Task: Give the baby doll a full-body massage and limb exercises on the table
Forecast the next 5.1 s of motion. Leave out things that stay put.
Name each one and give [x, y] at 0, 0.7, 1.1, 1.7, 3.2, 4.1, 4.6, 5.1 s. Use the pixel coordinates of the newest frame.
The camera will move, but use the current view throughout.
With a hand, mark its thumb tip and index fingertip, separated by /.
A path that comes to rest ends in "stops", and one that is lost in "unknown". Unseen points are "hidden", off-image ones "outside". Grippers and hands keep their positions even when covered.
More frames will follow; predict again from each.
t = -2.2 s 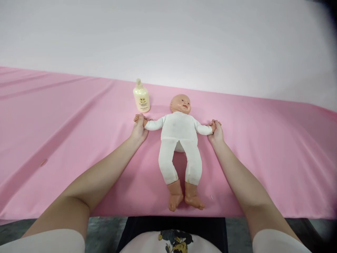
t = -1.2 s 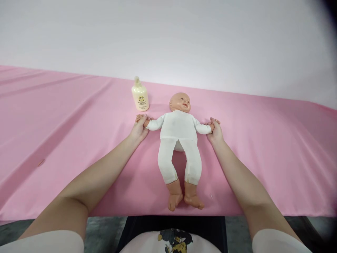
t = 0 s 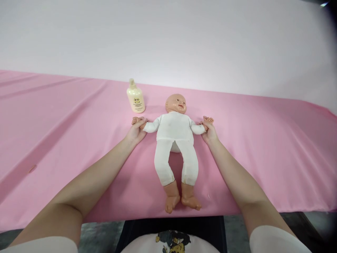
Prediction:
left hand: [145, 117]/[142, 120] [142, 114]/[143, 120] [142, 114]/[143, 120] [149, 119]/[145, 121] [136, 113]/[143, 121] stops
right hand: [204, 119]/[205, 118] [204, 118]/[204, 118] [208, 116]/[204, 118] [200, 121]/[204, 124] stops

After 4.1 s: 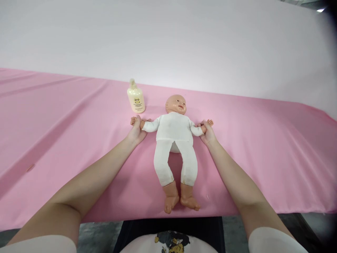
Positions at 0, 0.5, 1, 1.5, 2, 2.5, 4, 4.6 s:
left hand: [140, 113]/[144, 121] [140, 113]/[144, 122] [138, 113]/[141, 121] [130, 111]/[138, 122] [139, 114]/[139, 120] [131, 113]/[137, 120] [142, 117]/[144, 117] [145, 118]/[144, 121]
right hand: [203, 119]/[203, 124] [203, 119]/[203, 127] [203, 120]/[203, 124] [204, 119]/[202, 121] [214, 117]/[204, 121] [212, 118]/[206, 123] [202, 120]/[203, 122] [201, 121]/[203, 123]

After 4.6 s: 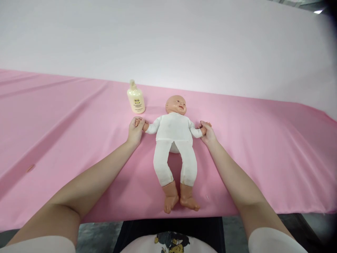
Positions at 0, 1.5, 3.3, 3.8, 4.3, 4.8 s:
left hand: [145, 118]/[143, 121] [139, 118]/[141, 119] [142, 118]/[141, 119] [146, 119]/[145, 119] [145, 117]/[144, 112] [150, 121]/[147, 116]
right hand: [200, 121]/[203, 124] [203, 119]/[204, 126] [205, 118]/[202, 121] [206, 117]/[203, 122] [205, 120]/[204, 120] [207, 125]/[208, 119]

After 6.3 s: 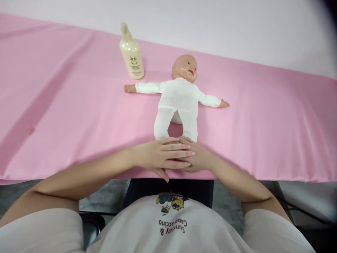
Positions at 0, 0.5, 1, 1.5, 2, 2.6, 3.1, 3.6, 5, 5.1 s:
left hand: [172, 175]/[189, 165] [173, 168]/[187, 159] [174, 171]/[186, 165] [175, 153]/[182, 153] [172, 154]/[177, 153] [175, 165]/[177, 158] [173, 169]/[176, 161] [172, 165]/[175, 158] [173, 171]/[164, 169] [174, 172]/[165, 168]
right hand: [173, 166]/[163, 158] [175, 158]/[164, 149] [176, 164]/[167, 160] [181, 161]/[177, 154] [177, 163]/[178, 164] [176, 163]/[177, 162] [176, 162]/[176, 162] [175, 164]/[175, 164] [179, 152]/[182, 155] [181, 150]/[184, 154]

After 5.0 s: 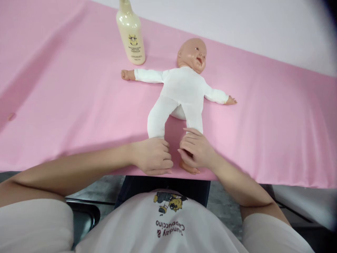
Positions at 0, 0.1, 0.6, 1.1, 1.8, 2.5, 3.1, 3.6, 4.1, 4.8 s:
left hand: [172, 171]/[162, 167] [173, 172]/[163, 167] [176, 167]/[173, 169] [177, 174]/[184, 176] [174, 172]/[186, 180] [175, 176]/[176, 179] [175, 171]/[176, 171] [175, 168]/[177, 171] [175, 170]/[172, 169] [174, 168]/[173, 171]
right hand: [179, 150]/[182, 154] [182, 149]/[184, 154] [184, 150]/[184, 155] [184, 151]/[184, 156] [201, 163]/[184, 152] [186, 159]/[182, 157] [185, 171]/[183, 166] [188, 190]/[186, 171] [177, 172]/[183, 170] [177, 187]/[176, 166]

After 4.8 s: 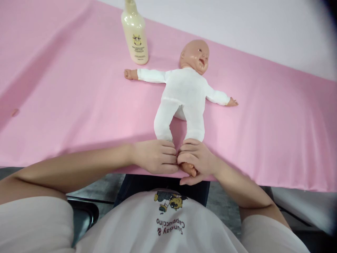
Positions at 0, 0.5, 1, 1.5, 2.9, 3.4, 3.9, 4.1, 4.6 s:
left hand: [176, 168]/[175, 170] [178, 181]/[167, 178] [179, 182]/[167, 180] [181, 181]/[169, 178] [178, 174]/[172, 172] [178, 172]/[175, 172] [180, 187]/[173, 187] [178, 186]/[172, 186] [178, 167]/[181, 176]
right hand: [178, 186]/[178, 165] [176, 182]/[162, 153] [176, 186]/[169, 160] [177, 188]/[180, 164] [177, 175]/[188, 161] [176, 172]/[183, 156] [176, 171]/[180, 159] [178, 168]/[180, 158] [175, 168]/[177, 159]

